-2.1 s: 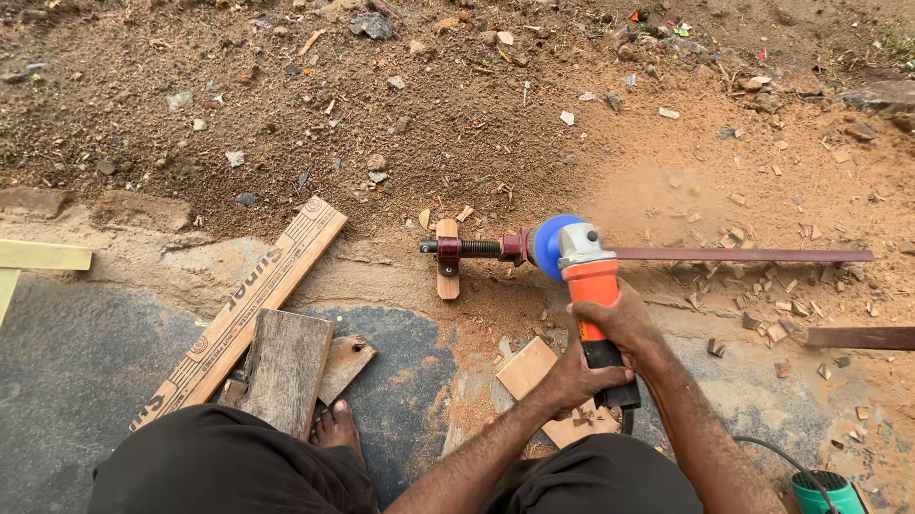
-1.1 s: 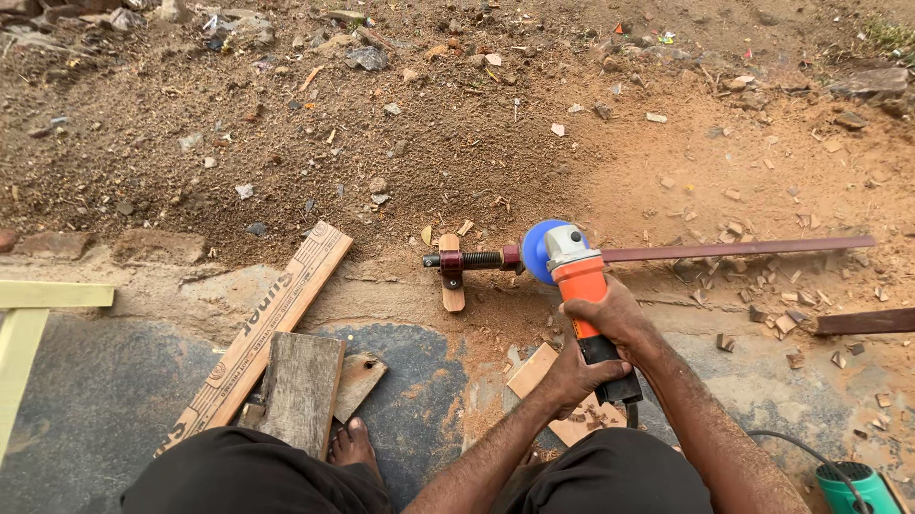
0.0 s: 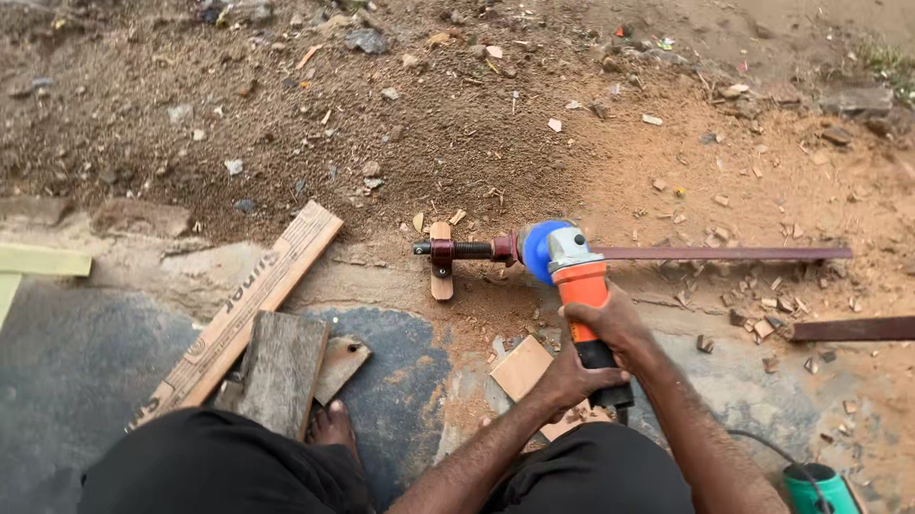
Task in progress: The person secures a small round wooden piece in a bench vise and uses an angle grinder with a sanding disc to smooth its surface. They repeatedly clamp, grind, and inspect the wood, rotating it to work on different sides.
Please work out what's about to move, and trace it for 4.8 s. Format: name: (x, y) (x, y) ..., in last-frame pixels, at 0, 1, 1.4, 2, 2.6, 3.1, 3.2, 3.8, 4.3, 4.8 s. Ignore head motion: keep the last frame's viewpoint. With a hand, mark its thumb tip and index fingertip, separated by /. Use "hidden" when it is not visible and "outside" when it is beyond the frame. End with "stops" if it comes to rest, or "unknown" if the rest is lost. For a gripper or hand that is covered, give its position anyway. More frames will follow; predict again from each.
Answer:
orange and black angle grinder: (583, 296) (583, 289) (627, 286) (609, 302) (620, 296) (591, 292) (572, 287) (580, 307) (570, 303) (554, 310)
left hand: (623, 377)/(602, 335) (630, 371)/(599, 324) (657, 371)/(630, 314) (649, 378)/(613, 326) (648, 380)/(614, 322) (630, 369)/(600, 324) (619, 367)/(595, 330) (624, 381)/(591, 329) (614, 381)/(584, 335) (602, 387)/(574, 338)
right hand: (566, 308)/(575, 284) (569, 308)/(580, 285) (605, 298)/(611, 283) (588, 313)/(598, 299) (597, 308)/(605, 296) (568, 304)/(579, 287) (559, 304)/(568, 286) (562, 322)/(574, 293) (555, 321)/(574, 291) (540, 332)/(555, 307)

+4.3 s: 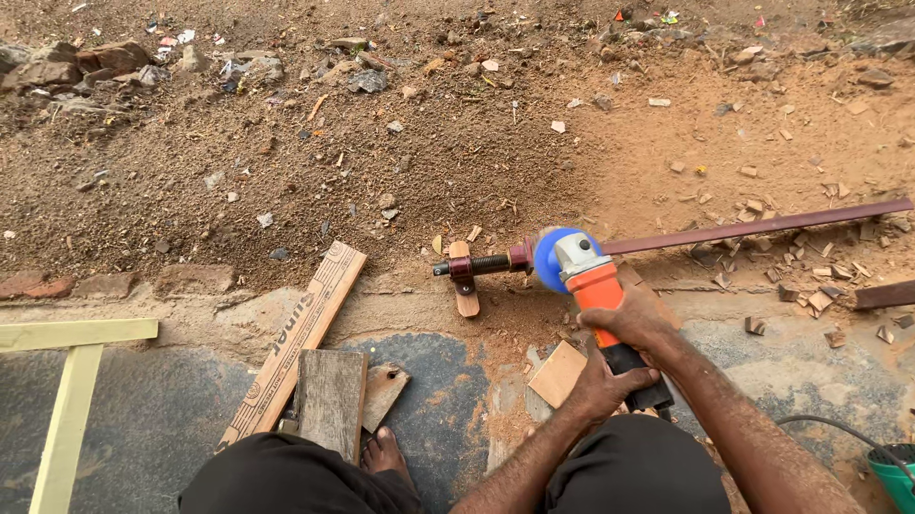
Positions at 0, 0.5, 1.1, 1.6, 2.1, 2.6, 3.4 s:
orange and black angle grinder: (598, 297) (583, 306) (594, 308) (705, 293) (749, 344) (744, 388) (758, 424)
left hand: (653, 372)/(618, 327) (642, 379)/(608, 332) (647, 385)/(621, 342) (685, 416)/(672, 361) (699, 440)/(688, 409) (605, 392)/(604, 377) (472, 271)/(459, 248)
right hand: (584, 318)/(600, 284) (571, 331)/(585, 304) (578, 331)/(594, 306) (678, 298)/(687, 284) (749, 355)/(729, 322) (723, 383)/(714, 380) (718, 423)/(749, 449)

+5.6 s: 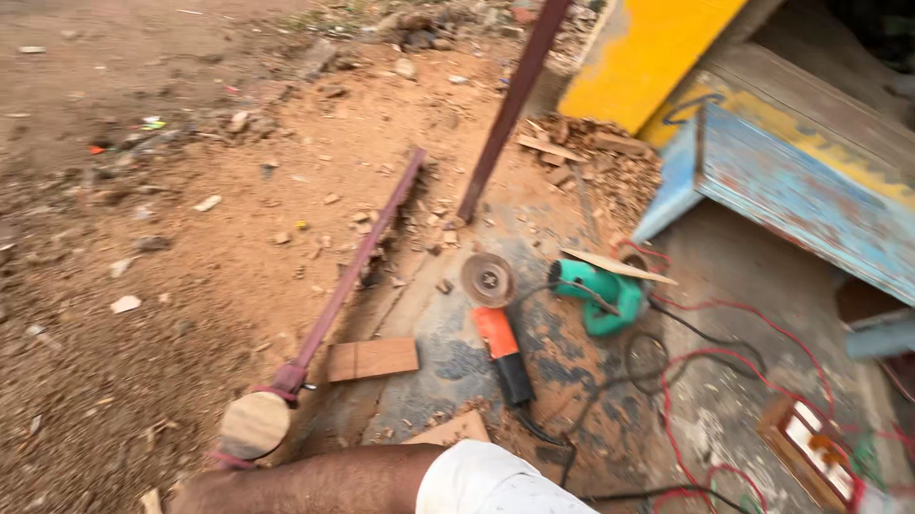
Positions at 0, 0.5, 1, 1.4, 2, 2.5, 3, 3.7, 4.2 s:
round wooden disc: (254, 424) (254, 424) (254, 424) (239, 439) (502, 461) outside hidden hidden hidden
round wooden disc: hidden hidden hidden hidden hidden outside outside (564, 488) (256, 414)
bar clamp screw with handle: hidden (202, 509) outside outside outside outside outside outside outside

